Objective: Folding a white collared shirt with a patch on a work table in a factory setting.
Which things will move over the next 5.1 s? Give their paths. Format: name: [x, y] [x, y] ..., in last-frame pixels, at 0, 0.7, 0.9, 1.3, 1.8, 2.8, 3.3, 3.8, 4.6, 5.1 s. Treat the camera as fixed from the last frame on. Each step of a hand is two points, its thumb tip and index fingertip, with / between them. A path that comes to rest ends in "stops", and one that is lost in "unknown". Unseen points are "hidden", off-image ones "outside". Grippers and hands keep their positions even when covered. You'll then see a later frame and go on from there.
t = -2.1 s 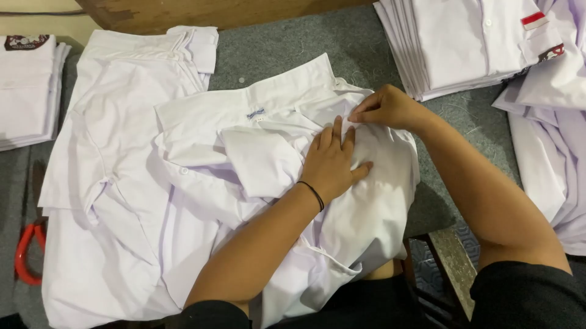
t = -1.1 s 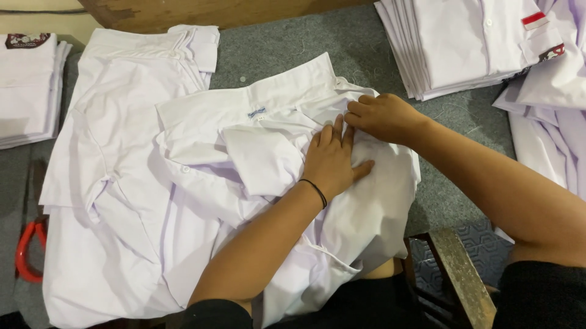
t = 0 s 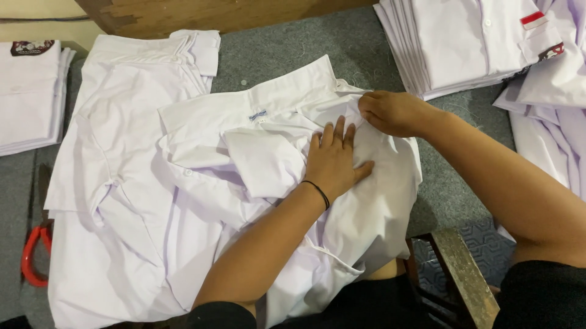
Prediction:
right hand: [368, 116]/[368, 113] [358, 118]/[361, 116] [364, 121]/[365, 120] [349, 120]/[346, 116] [357, 118]/[362, 124] [363, 127]/[356, 131] [366, 109]/[365, 116] [362, 132]/[368, 134] [359, 110]/[359, 114] [348, 121]/[346, 117]

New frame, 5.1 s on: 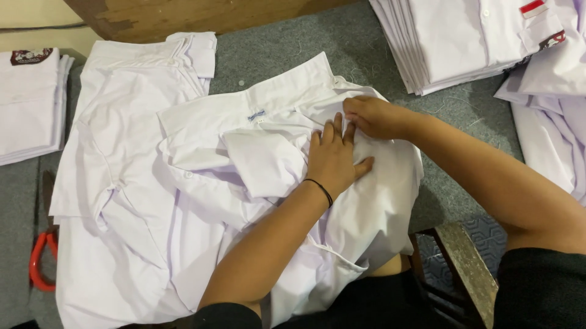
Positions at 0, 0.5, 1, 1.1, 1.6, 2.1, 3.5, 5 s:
white collared shirt with patch: [296, 179] [295, 179] [295, 179] [295, 179] [295, 179] [296, 178] [322, 179] [297, 182]
left hand: [374, 159]/[350, 123] [371, 160]/[351, 123] [371, 158]/[344, 121] [369, 159]/[345, 123] [371, 159]/[346, 124] [369, 159]/[346, 124] [241, 94]/[248, 88] [316, 129]/[298, 91]
right hand: [348, 118]/[345, 114] [375, 79]/[377, 81] [365, 81]/[369, 84] [359, 99]/[359, 92] [357, 110]/[355, 106] [356, 115]/[354, 108] [397, 97]/[399, 70] [325, 116]/[317, 99]

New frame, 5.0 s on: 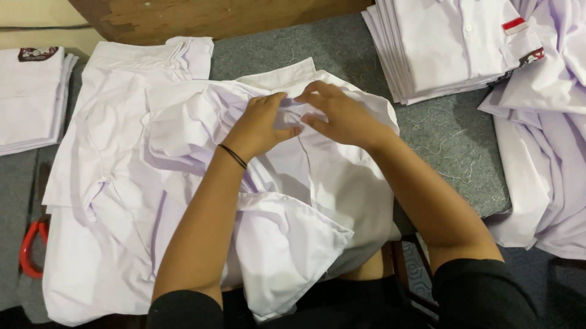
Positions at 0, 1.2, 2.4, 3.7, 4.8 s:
left hand: [298, 132]/[284, 95] [321, 124]/[314, 98] [317, 122]/[314, 119] [316, 124]/[313, 119] [317, 134]/[313, 118]
right hand: [307, 120]/[300, 104] [326, 126]/[327, 130] [325, 126]/[332, 129] [332, 102]/[334, 104] [376, 71]/[381, 71]

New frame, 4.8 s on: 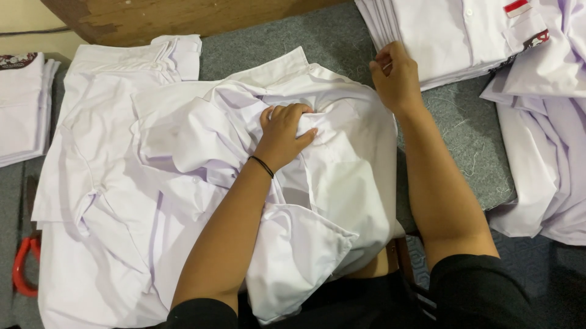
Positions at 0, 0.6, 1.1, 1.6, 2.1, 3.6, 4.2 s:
left hand: [315, 132]/[310, 115] [296, 113]/[299, 104] [311, 176]/[299, 183] [303, 171]/[304, 175] stops
right hand: [374, 63]/[379, 62] [373, 76]/[379, 80] [336, 155]/[328, 144] [316, 189]/[317, 186] [322, 168]/[324, 168] [318, 162]/[328, 159] [318, 181]/[319, 178]

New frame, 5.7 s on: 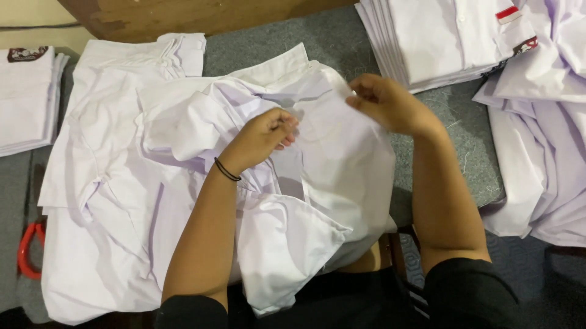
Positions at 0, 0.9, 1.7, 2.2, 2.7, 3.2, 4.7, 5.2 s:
white collared shirt with patch: [282, 180] [218, 217] [252, 217] [316, 175] [305, 172] [313, 169] [264, 212] [264, 216]
left hand: [291, 126]/[293, 123] [128, 213]/[116, 185] [246, 164]/[269, 122] [217, 130]/[213, 133] [165, 163]/[133, 130] [166, 167]/[160, 169] [35, 259]/[62, 220] [89, 293]/[79, 282]
right hand: [352, 101]/[346, 93] [311, 302]/[294, 280] [325, 271]/[324, 217] [434, 166]/[422, 154] [435, 156]/[448, 126] [427, 197]/[445, 163] [450, 116]/[460, 107] [438, 200]/[443, 204]

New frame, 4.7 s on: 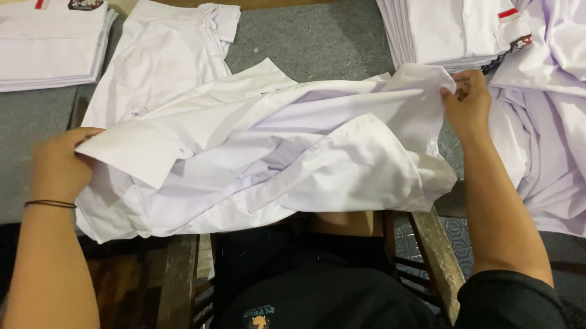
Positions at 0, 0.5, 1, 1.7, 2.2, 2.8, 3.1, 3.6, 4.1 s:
white collared shirt with patch: [275, 151] [274, 154] [283, 173] [295, 164] [284, 171] [278, 167] [289, 165] [286, 167] [282, 173]
left hand: [77, 160]/[102, 133] [117, 196]/[107, 191] [105, 232]/[109, 208] [180, 96]/[176, 93] [158, 99]/[150, 92] [93, 114]/[71, 105] [158, 96]/[157, 62] [157, 135]/[138, 123] [152, 159]/[143, 160]
right hand: [445, 89]/[455, 81] [428, 163]/[433, 169] [457, 158]/[469, 171] [471, 107]/[478, 112] [409, 143]/[410, 118] [527, 96]/[537, 90] [438, 80]/[430, 73] [423, 106]/[435, 115] [448, 119]/[452, 119]

